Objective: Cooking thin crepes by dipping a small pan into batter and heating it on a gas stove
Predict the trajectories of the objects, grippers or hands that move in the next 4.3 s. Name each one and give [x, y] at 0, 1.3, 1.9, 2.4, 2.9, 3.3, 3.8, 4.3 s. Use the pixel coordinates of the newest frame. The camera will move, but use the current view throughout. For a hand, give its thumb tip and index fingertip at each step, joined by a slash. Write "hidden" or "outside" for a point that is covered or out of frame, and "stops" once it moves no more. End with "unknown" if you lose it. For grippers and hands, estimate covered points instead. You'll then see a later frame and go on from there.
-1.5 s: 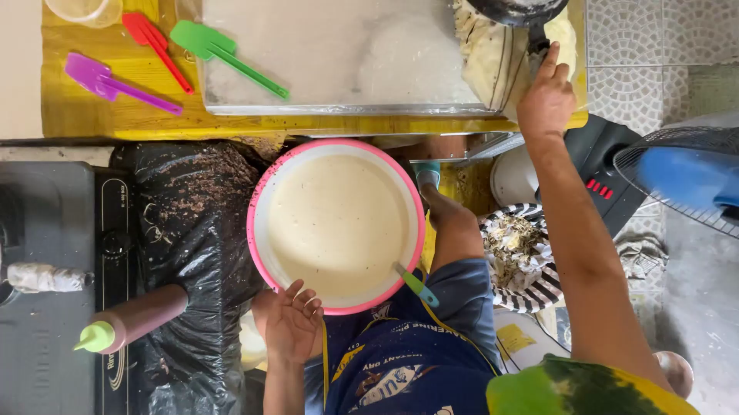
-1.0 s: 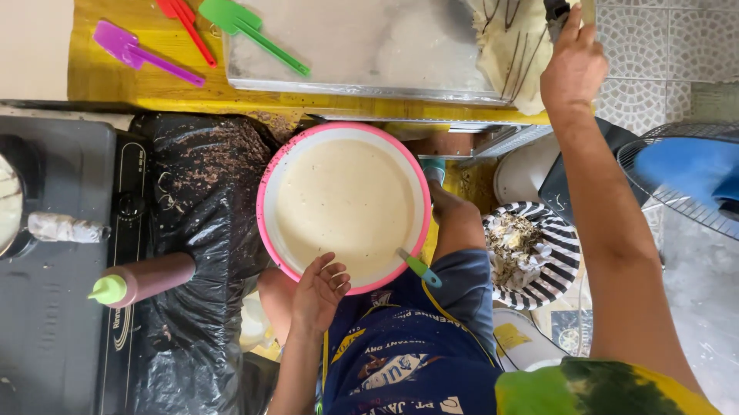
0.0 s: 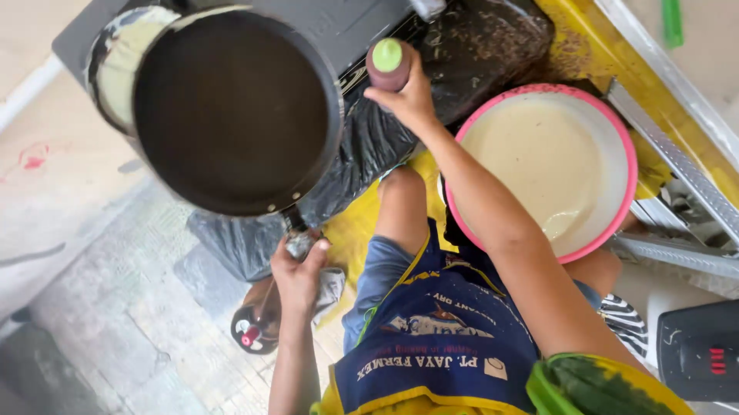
small black frying pan with wrapped handle: [237, 112] [443, 111] [464, 148] [516, 168] [532, 163] [515, 135] [549, 135] [567, 195]
chocolate squeeze bottle with green cap: [389, 66] [593, 150] [405, 70] stops
ladle with green handle: [545, 263] [545, 263] [585, 248] [628, 231] [612, 230] [624, 189] [606, 213] [616, 211]
left hand: [323, 242]/[315, 238] [415, 231]/[404, 254] [416, 253]/[403, 250] [446, 218]/[420, 212] [473, 200]/[447, 222] [465, 184]/[458, 207] [504, 207]/[500, 228] [510, 231]/[491, 239]
right hand: [365, 93]/[400, 43] [563, 155]/[627, 98] [502, 230]/[520, 204] [661, 266]/[653, 268] [658, 289]/[664, 255] [658, 260]/[670, 226] [645, 296]/[652, 259] [624, 273]/[645, 251]

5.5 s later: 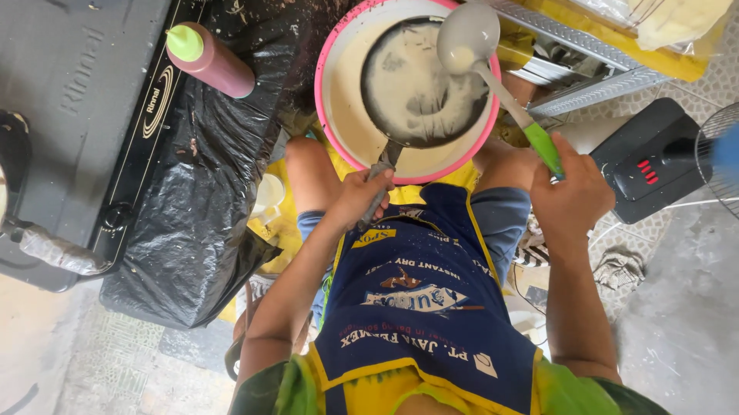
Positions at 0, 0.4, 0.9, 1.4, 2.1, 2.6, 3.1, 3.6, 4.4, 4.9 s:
small black frying pan with wrapped handle: [424, 83] [419, 77] [406, 80] [424, 90] [420, 79] [385, 97] [67, 113] outside hidden hidden
small black frying pan with wrapped handle: [3, 194] [3, 194] [3, 194] [3, 194] [3, 194] [3, 194] [61, 86] outside outside outside
ladle with green handle: [506, 98] [508, 101] [517, 100] [460, 149] [443, 168] [450, 171] [456, 173] stops
thin crepe with chocolate stripes: outside outside outside outside outside outside [127, 113] outside outside outside
left hand: [391, 171]/[389, 188] [387, 168]/[386, 186] [372, 169]/[361, 183] [351, 158]/[330, 158] [367, 160]/[346, 162] [299, 159]/[300, 166] [96, 203]/[132, 202] [5, 262]/[68, 226] [277, 191]/[307, 202] [377, 157]/[387, 162]
right hand: [548, 164]/[559, 134] [559, 168]/[559, 144] [539, 155]/[555, 131] [485, 174]/[479, 160] [435, 186]/[445, 163] [73, 248]/[98, 219] outside [475, 124]/[424, 101] [665, 43]/outside outside

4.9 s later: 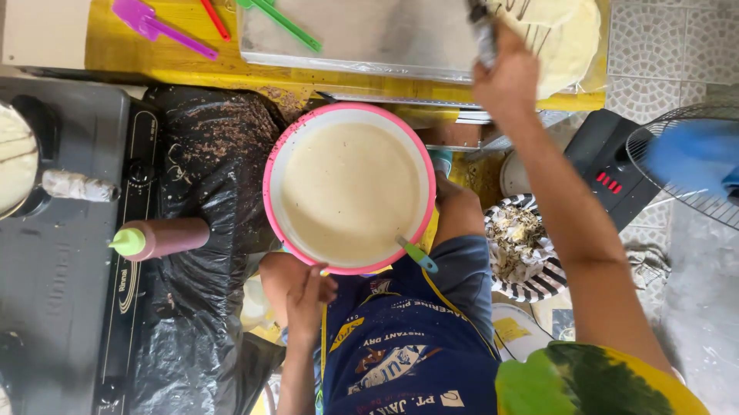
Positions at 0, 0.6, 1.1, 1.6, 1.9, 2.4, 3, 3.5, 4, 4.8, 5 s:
small black frying pan with wrapped handle: [480, 17] [63, 373] [268, 239] [345, 222] [293, 210] [123, 325] [318, 195] [313, 180] [281, 184] [339, 179] [344, 195]
chocolate squeeze bottle with green cap: [164, 237] [164, 237] [317, 263] [402, 234] [376, 215] [264, 227] [152, 239] stops
ladle with green handle: [410, 249] [410, 249] [410, 249] [410, 249] [410, 249] [406, 236] [401, 219] [412, 196] [340, 201] [345, 210] [364, 197]
left hand: [314, 269]/[329, 266] outside [288, 334]/[291, 350] [341, 313]/[346, 323] [303, 317]/[305, 333] [211, 403]/[220, 402] [311, 287]/[301, 290] [290, 268]/[273, 262] [269, 260]/[272, 282] [313, 242]/[329, 259] [325, 256]/[328, 271]
right hand: [493, 71]/[496, 16] [179, 263]/[172, 196] [287, 305]/[294, 249] [357, 251]/[386, 209] [337, 230]/[349, 188] [143, 234]/[144, 214] [421, 217]/[426, 217] [483, 201]/[479, 182] [424, 216]/[401, 193] [412, 233]/[405, 209] [424, 227]/[420, 204]

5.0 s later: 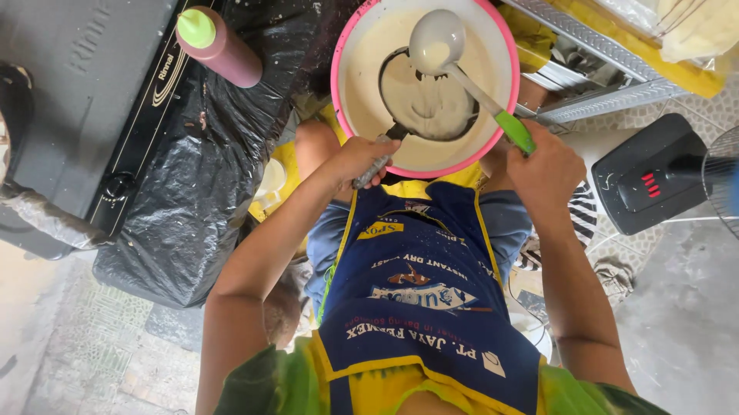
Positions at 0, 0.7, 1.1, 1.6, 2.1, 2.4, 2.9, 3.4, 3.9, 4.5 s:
small black frying pan with wrapped handle: [428, 95] [465, 90] [456, 91] [438, 81] [430, 89] [431, 93] [444, 84] [414, 88] outside outside
ladle with green handle: [476, 92] [505, 92] [514, 83] [514, 97] [469, 153] [467, 160] [457, 165] [467, 169] stops
left hand: [400, 143]/[390, 163] [416, 173]/[408, 187] [408, 174]/[402, 189] [395, 166]/[389, 181] [354, 157]/[332, 147] [365, 157]/[347, 144] [369, 154]/[359, 144] [382, 154]/[368, 160] outside outside
right hand: [515, 150]/[521, 126] [539, 159]/[552, 132] [546, 150]/[560, 128] [546, 164]/[559, 145] [497, 185]/[494, 165] [488, 186]/[487, 167] [460, 178]/[477, 163] outside outside [647, 102]/[623, 82]

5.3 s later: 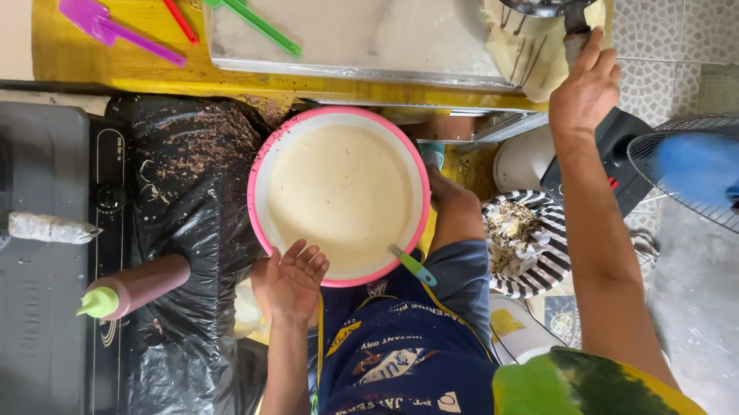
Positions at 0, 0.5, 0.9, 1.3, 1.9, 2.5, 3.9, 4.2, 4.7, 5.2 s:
small black frying pan with wrapped handle: [545, 6] [330, 124] [113, 244] [75, 409] [311, 259] [215, 268] [547, 318] [550, 299] [527, 257] [525, 251]
chocolate squeeze bottle with green cap: [139, 286] [139, 286] [138, 284] [138, 282] [340, 268] [311, 244] [146, 250] stops
left hand: [274, 249]/[304, 244] [365, 249]/[355, 228] [285, 317]/[273, 310] outside [331, 337]/[336, 342] [270, 360]/[278, 357] [483, 359]/[460, 364] [490, 343]/[467, 349] [477, 322]/[457, 324] [474, 317]/[453, 321]

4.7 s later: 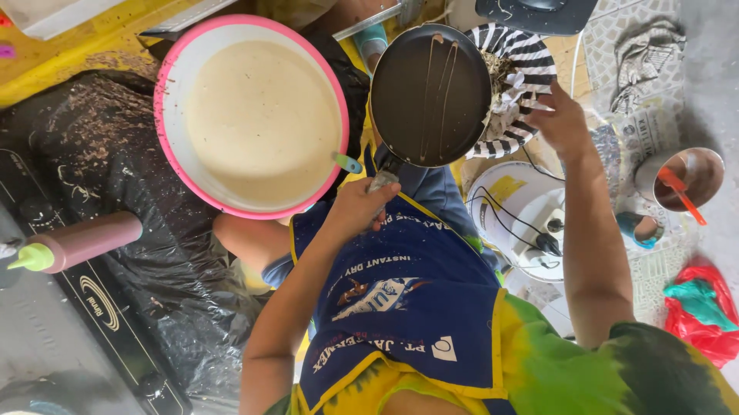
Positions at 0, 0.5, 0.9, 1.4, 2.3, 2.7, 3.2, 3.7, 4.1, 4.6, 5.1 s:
small black frying pan with wrapped handle: [431, 96] [423, 89] [430, 102] [452, 108] [465, 128] [464, 128] [482, 81] [386, 47] [191, 159] [195, 200] [183, 172]
ladle with green handle: [342, 160] [342, 160] [342, 160] [342, 160] [342, 160] [342, 160] [342, 160] [342, 160] [338, 161] [301, 114] [287, 119]
left hand: [400, 188]/[389, 200] [394, 185]/[384, 198] [396, 191]/[385, 201] [412, 194]/[393, 195] [407, 203]/[381, 207] [403, 197]/[381, 193] [435, 168]/[414, 167] [371, 190]/[362, 196] [259, 248]/[260, 257] [247, 266]/[258, 274] [223, 237]/[233, 246]
right hand: [527, 109]/[549, 83] [521, 110]/[548, 82] [539, 91]/[545, 85] [502, 118]/[512, 109] [539, 36]/[516, 50] [698, 38]/[604, 48] [455, 166]/[463, 144] [459, 185]/[452, 177] [340, 176]/[338, 133] [327, 107]/[327, 109] [355, 105]/[319, 85]

